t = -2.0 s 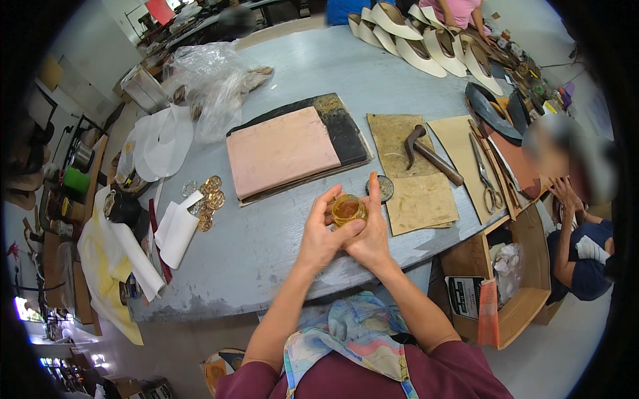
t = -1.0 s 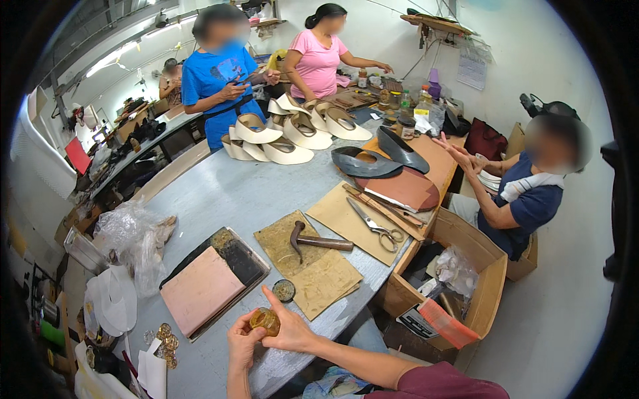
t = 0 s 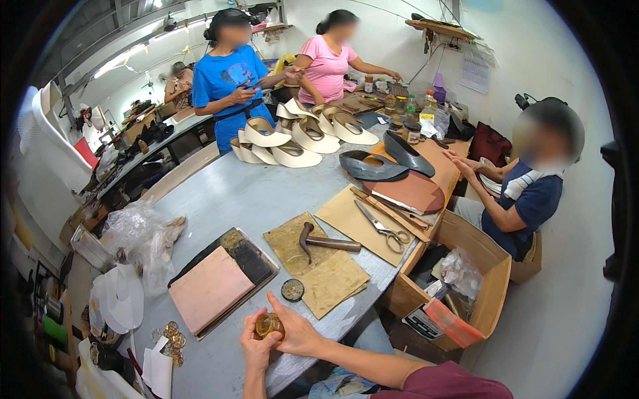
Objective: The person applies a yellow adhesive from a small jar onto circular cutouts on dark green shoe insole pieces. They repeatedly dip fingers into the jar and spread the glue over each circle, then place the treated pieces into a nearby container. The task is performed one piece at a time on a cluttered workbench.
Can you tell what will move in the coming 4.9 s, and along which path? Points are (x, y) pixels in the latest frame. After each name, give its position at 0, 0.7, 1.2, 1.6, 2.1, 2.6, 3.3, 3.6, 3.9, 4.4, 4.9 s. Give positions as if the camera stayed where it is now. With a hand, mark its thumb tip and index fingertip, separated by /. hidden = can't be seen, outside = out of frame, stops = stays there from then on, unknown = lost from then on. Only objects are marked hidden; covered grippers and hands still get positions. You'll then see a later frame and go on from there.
small glass jar of yellow adhesive: (269, 326) (297, 308) (289, 320) (262, 340) (279, 328) (282, 327) (273, 320) (280, 322) (281, 328) (273, 338) (278, 343)
left hand: (281, 332)/(264, 311) (281, 313)/(285, 301) (292, 331)/(284, 309) (275, 345)/(252, 325) (286, 342)/(273, 317) (279, 338)/(272, 316) (289, 324)/(261, 312) (291, 333)/(268, 313) (282, 344)/(270, 322) (296, 344)/(259, 320) (273, 359)/(265, 335)
right hand: (269, 339)/(270, 290) (290, 331)/(288, 277) (291, 338)/(280, 284) (270, 353)/(257, 305) (281, 341)/(265, 293) (288, 342)/(264, 291) (271, 337)/(269, 284) (284, 337)/(268, 288) (283, 345)/(269, 292) (273, 356)/(267, 299) (280, 362)/(262, 306)

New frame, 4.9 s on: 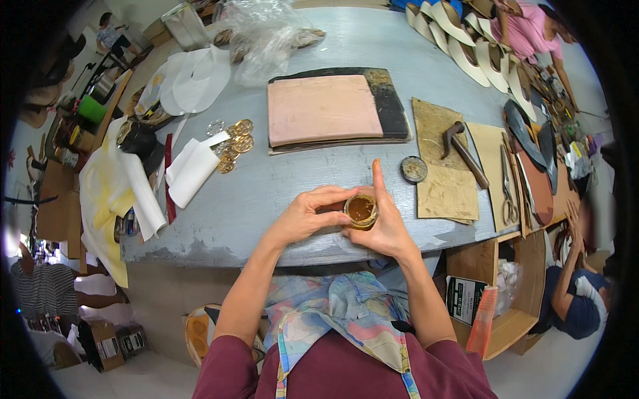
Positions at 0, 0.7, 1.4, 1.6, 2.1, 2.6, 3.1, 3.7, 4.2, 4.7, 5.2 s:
small glass jar of yellow adhesive: (361, 210) (345, 203) (352, 214) (365, 211) (372, 205) (368, 207) (370, 208) (368, 207) (366, 208) (368, 207) (370, 212)
left hand: (345, 224)/(355, 194) (346, 211)/(340, 179) (346, 224)/(351, 189) (358, 226)/(365, 189) (368, 217)/(362, 178) (376, 197)/(368, 186) (368, 222)/(376, 184) (353, 193)/(362, 177) (366, 195)/(368, 187) (368, 208)/(372, 187) (356, 183)/(356, 165)
right hand: (345, 231)/(375, 162) (340, 222)/(375, 160) (344, 236)/(377, 161) (354, 238)/(387, 163) (353, 220)/(404, 165) (359, 215)/(396, 169) (353, 223)/(399, 165) (357, 223)/(399, 165) (359, 219)/(397, 167) (359, 218)/(401, 167) (357, 227)/(402, 167)

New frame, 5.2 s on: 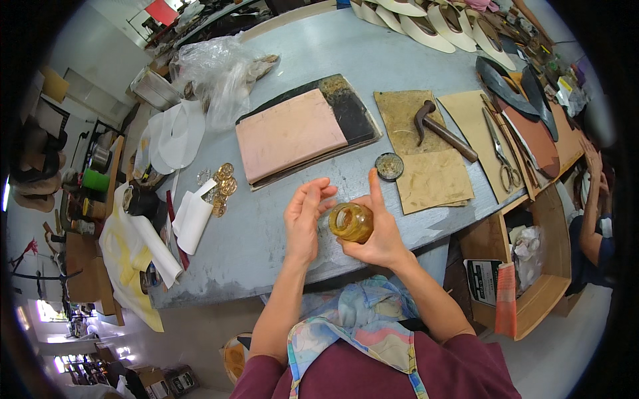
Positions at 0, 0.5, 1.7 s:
small glass jar of yellow adhesive: (351, 222) (342, 200) (317, 182)
left hand: (330, 198)/(328, 180) (360, 209)/(339, 181) (336, 201)/(302, 162)
right hand: (344, 239)/(371, 169) (333, 225)/(362, 159) (308, 200)/(322, 142)

